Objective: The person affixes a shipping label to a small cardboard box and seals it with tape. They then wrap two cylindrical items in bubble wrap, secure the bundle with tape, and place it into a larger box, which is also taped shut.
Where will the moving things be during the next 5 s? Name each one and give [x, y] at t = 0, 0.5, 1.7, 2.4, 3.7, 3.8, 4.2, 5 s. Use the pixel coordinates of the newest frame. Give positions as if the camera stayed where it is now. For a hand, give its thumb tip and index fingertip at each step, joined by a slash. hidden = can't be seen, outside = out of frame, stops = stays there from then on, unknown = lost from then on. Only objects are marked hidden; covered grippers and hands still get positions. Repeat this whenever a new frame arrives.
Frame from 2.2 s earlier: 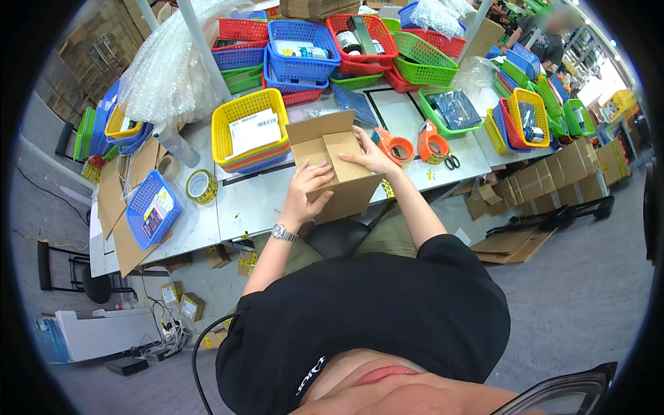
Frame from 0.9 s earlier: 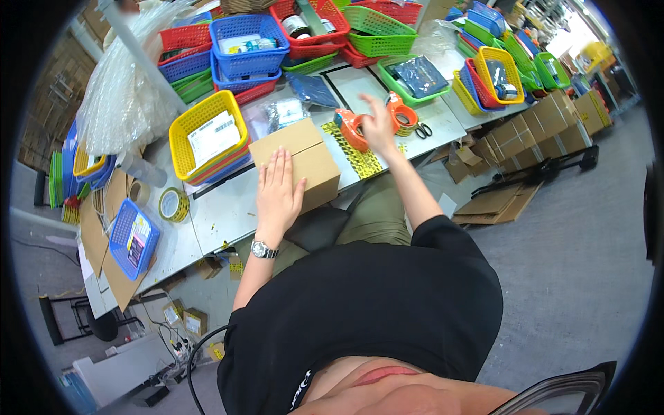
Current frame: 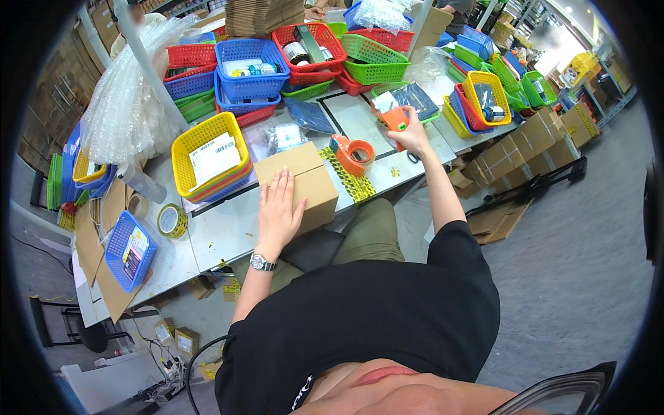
small cardboard box: [298, 187] [299, 192] [303, 197] [315, 185] [312, 179] [309, 178] [293, 186] [294, 191]
orange tape dispenser with yellow tape: [392, 117] [302, 152] [291, 163] [282, 171] [359, 144] [357, 148] [347, 178] [342, 182]
left hand: [303, 199]/[289, 174] [292, 185]/[280, 168] [247, 196]/[254, 195] [285, 199]/[274, 208] [301, 193]/[284, 158] [295, 192]/[278, 157] [335, 206]/[300, 167] [226, 182]/[225, 174]
right hand: [385, 133]/[400, 109] [318, 163]/[300, 132] [316, 169]/[289, 145] [308, 170]/[280, 152] [385, 153]/[359, 132] [381, 158]/[353, 135] [361, 192]/[343, 161] [359, 196]/[341, 164]

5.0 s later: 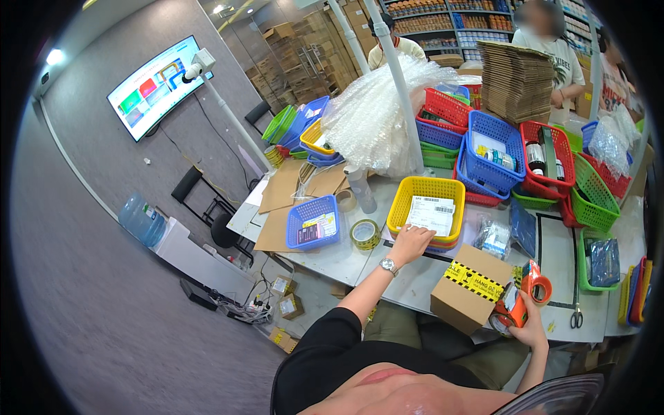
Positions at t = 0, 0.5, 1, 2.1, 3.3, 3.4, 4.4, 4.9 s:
orange tape dispenser with yellow tape: [509, 308] [509, 310] [508, 309] [510, 308] [513, 358] [511, 355] [543, 279] [519, 324]
left hand: [429, 240]/[432, 233] [438, 244]/[435, 231] [439, 243]/[434, 231] [472, 292]/[477, 259] [480, 313]/[497, 293] [477, 318]/[495, 298] [451, 302]/[450, 263] [489, 296]/[492, 298]
right hand: [512, 328]/[521, 291] [512, 329]/[521, 293] [511, 329]/[520, 292] [509, 328]/[518, 289] [510, 350]/[506, 336] [511, 348]/[507, 333] [541, 288]/[563, 265] [515, 344]/[534, 308]

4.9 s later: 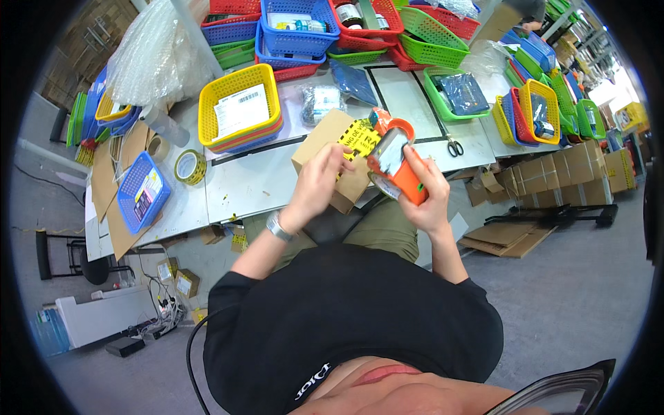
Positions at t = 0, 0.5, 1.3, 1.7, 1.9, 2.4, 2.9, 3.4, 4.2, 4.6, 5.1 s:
small cardboard box: [336, 160] [336, 160] [342, 157] [342, 156] [341, 157] [335, 157] [333, 151] [325, 158] [323, 166] [318, 164] [333, 214]
orange tape dispenser with yellow tape: [396, 169] [411, 188] [398, 187] [395, 187] [394, 189] [391, 197] [442, 158] [416, 112] [408, 117] stops
left hand: [344, 155]/[349, 157] [312, 105]/[311, 114] [311, 130]/[291, 121] [296, 121]/[293, 115] [356, 140]/[355, 114] [373, 175]/[361, 123] [373, 166]/[368, 134] [342, 147]/[322, 110] [282, 180]/[277, 167] [280, 192]/[273, 173] [332, 186]/[312, 130]
right hand: [404, 191]/[405, 146] [407, 213]/[403, 170] [401, 211]/[398, 177] [401, 213]/[398, 177] [399, 215]/[397, 181] [396, 223]/[389, 186] [439, 161]/[434, 139] [405, 115]/[405, 103] [351, 142]/[349, 128] [339, 117]/[335, 96] [399, 108]/[374, 105]

